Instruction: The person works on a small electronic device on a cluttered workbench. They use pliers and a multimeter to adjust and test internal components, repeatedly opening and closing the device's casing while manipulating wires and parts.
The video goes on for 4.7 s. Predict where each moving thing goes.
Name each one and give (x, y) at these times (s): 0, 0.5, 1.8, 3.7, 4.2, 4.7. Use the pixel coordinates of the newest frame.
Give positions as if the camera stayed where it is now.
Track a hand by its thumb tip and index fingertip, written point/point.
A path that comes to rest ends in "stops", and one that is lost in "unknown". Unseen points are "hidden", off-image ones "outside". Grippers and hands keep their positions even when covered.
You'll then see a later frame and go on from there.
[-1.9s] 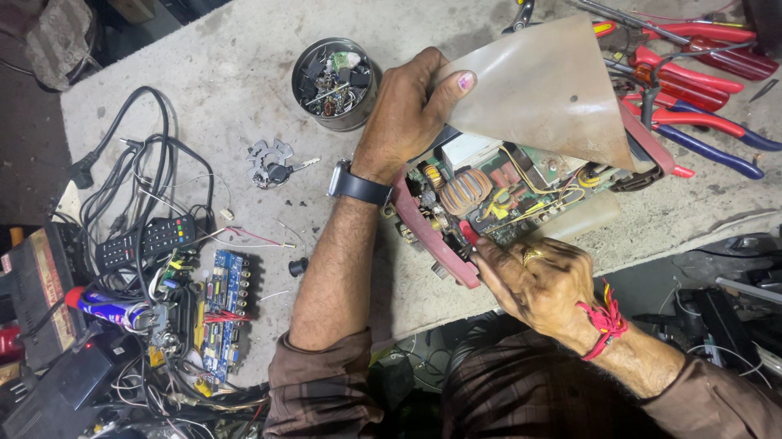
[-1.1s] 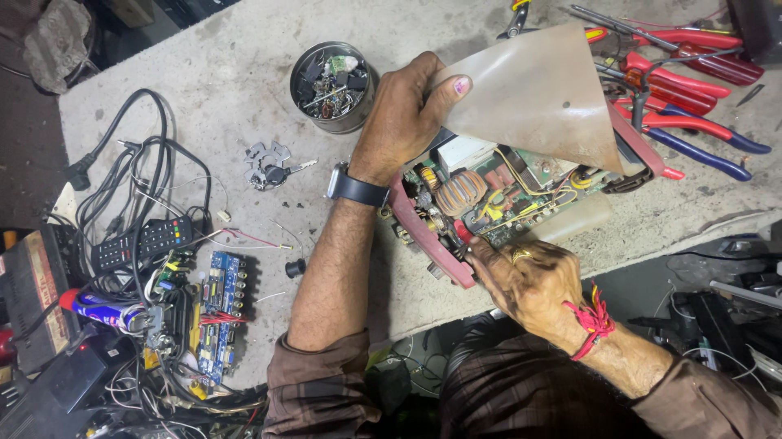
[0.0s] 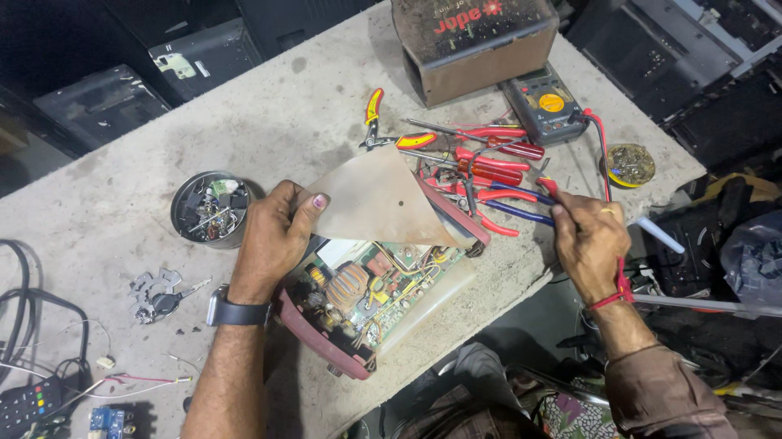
translucent plastic cover sheet: (376, 201) (371, 220) (360, 282) (385, 247) stops
open electronic device with maroon ends: (373, 268) (374, 275) (381, 271) (392, 277) stops
slim red-handled tool with pale tip: (547, 185) (573, 194) (541, 173) hidden hidden hidden
grey workbench mat: (293, 146) (293, 146) (293, 146) (293, 146) (240, 314) (245, 269)
left hand: (323, 197)/(307, 211) (315, 210)/(302, 220) (306, 322)/(249, 285) (317, 425)/(278, 419) outside (242, 374)/(233, 386)
right hand: (559, 212)/(561, 198) (591, 207)/(599, 201) (550, 174)/(544, 170) unknown

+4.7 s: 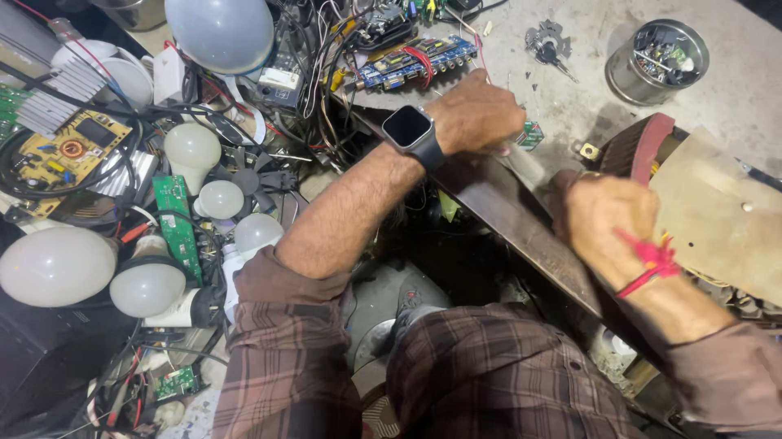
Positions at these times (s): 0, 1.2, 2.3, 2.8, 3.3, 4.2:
grey workbench mat: (580, 110) (643, 158) (653, 151) (614, 127) (595, 120) (557, 144)
left hand: (499, 140)/(489, 136) (538, 247)/(550, 217) (618, 278)/(641, 255) (626, 244)/(604, 212) (515, 199)/(535, 164) (503, 253)/(512, 247)
right hand: (553, 200)/(572, 187) (625, 146)/(641, 138) (626, 150)/(641, 129) (609, 159)/(619, 141) (603, 161)/(618, 155) (563, 204)/(575, 195)

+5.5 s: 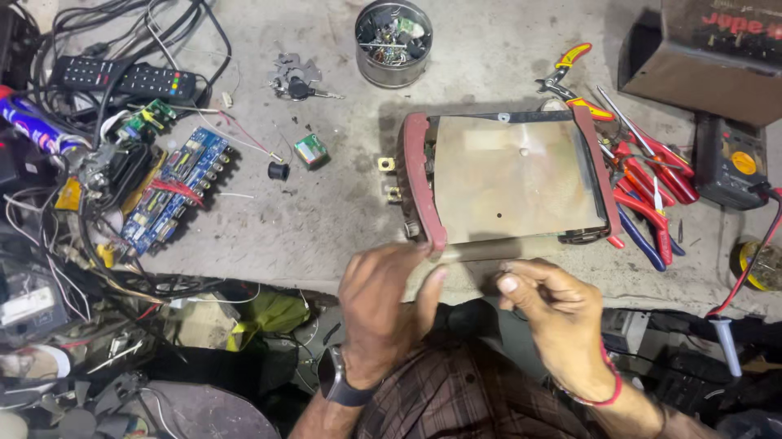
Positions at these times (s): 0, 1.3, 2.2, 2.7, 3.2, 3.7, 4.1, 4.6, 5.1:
translucent plastic cover sheet: (513, 177) (568, 150) (571, 113) (569, 118) (571, 126) (571, 128) (565, 128) (569, 127) (572, 117)
open electronic device with maroon ends: (507, 180) (517, 179) (524, 172) (525, 171) (526, 175) (527, 168) (522, 170) (519, 168) (521, 163)
small thin metal piece: (489, 271) (520, 270) (446, 222) (443, 229) (438, 233) (536, 236) (613, 239) (682, 241) hidden
left hand: (439, 275)/(425, 250) (554, 173)/(538, 101) (514, 124)/(503, 109) (511, 128)/(497, 109) (508, 133)/(493, 105) (512, 130)/(499, 110) (506, 125)/(494, 109) (505, 106)/(496, 99) (522, 108)/(506, 106)
right hand: (502, 285)/(501, 268) (536, 277)/(541, 267) (454, 236)/(459, 222) (452, 243)/(460, 227) (454, 240)/(450, 235) (592, 317)/(600, 314) (626, 307)/(637, 301) (695, 259)/(695, 257) (570, 291)/(579, 292)

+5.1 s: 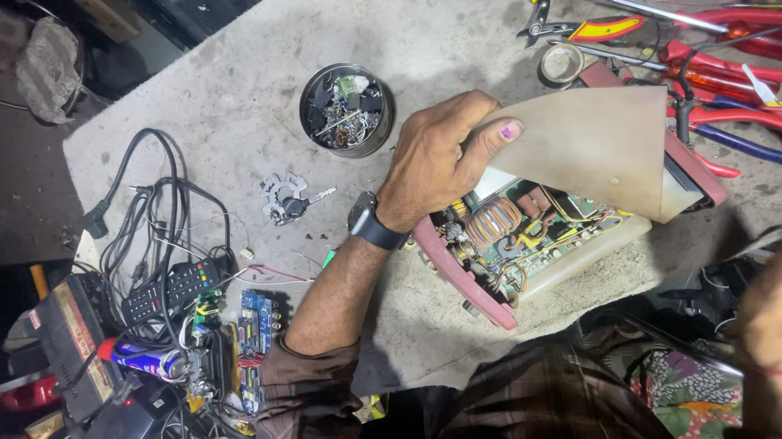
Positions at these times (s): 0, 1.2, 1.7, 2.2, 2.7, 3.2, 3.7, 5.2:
translucent plastic cover sheet: (586, 146) (584, 142) (581, 144) (572, 146) stops
open electronic device with maroon ends: (550, 213) (565, 206) stops
left hand: (517, 128)/(497, 121) (512, 128)/(490, 116) (511, 128)/(487, 114) (504, 127)/(484, 117) stops
right hand: (683, 254)/(696, 254) (457, 235)/(448, 217) (465, 245)/(442, 223) (458, 245)/(439, 228) (453, 234)/(441, 215) (439, 228)/(436, 210) (454, 236)/(436, 225) (457, 235)/(448, 202)

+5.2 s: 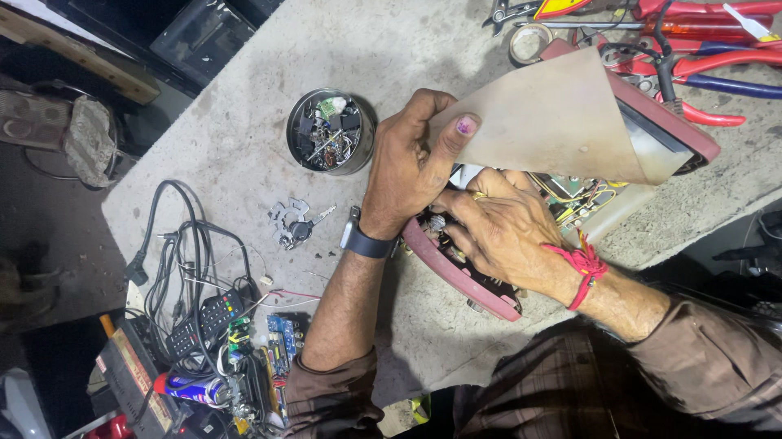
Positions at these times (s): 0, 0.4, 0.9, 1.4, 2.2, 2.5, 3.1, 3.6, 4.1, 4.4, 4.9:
right hand: (455, 233)/(438, 202) (449, 232)/(436, 210) (445, 227)/(433, 212) (452, 242)/(427, 228) (461, 245)/(437, 221) (457, 237)/(431, 213) (450, 229)/(432, 208) (462, 235)/(426, 212) (455, 229)/(433, 210) (458, 233)/(438, 219) (447, 227)/(431, 213)

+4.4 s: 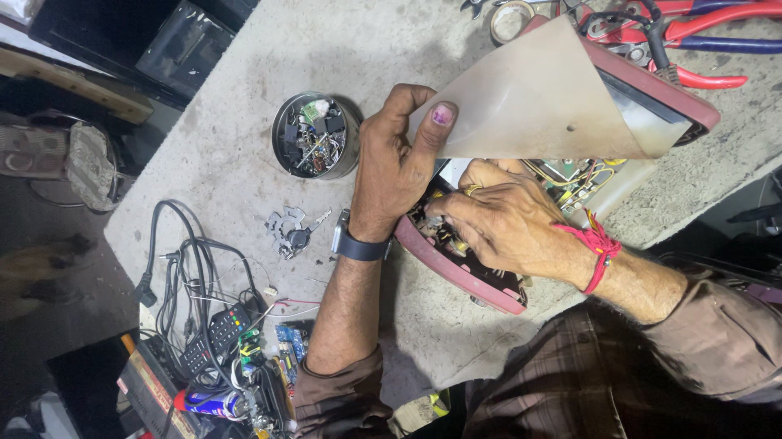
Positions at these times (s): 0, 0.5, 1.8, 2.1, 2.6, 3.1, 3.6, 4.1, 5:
translucent plastic cover sheet: (535, 100) (530, 98) (539, 109) (534, 109) (523, 126) (526, 148) (492, 146) (494, 125) (500, 118)
open electronic device with maroon ends: (550, 173) (551, 172) (545, 175) (544, 176) (501, 196) (513, 192) (515, 187) (515, 185) (523, 182)
red-handled pliers: (662, 46) (662, 46) (662, 46) (662, 46) (662, 46) (662, 46) outside outside outside
red and blue handled pliers: (727, 34) (727, 34) (727, 34) (727, 34) (727, 34) (727, 34) (727, 34) (697, 32) outside
left hand: (449, 107)/(439, 106) (446, 106)/(439, 107) (451, 107)/(441, 107) (446, 110)/(438, 108) (448, 119)/(442, 110) (456, 139)/(439, 140) (427, 138)/(406, 136) (430, 124)/(406, 141) (432, 125)/(406, 144)
right hand: (456, 227)/(435, 215) (444, 222)/(427, 210) (453, 227)/(430, 202) (453, 231)/(427, 202) (737, 120)/(754, 95) (755, 45)/(770, 6) outside (754, 25)/(765, 0) outside

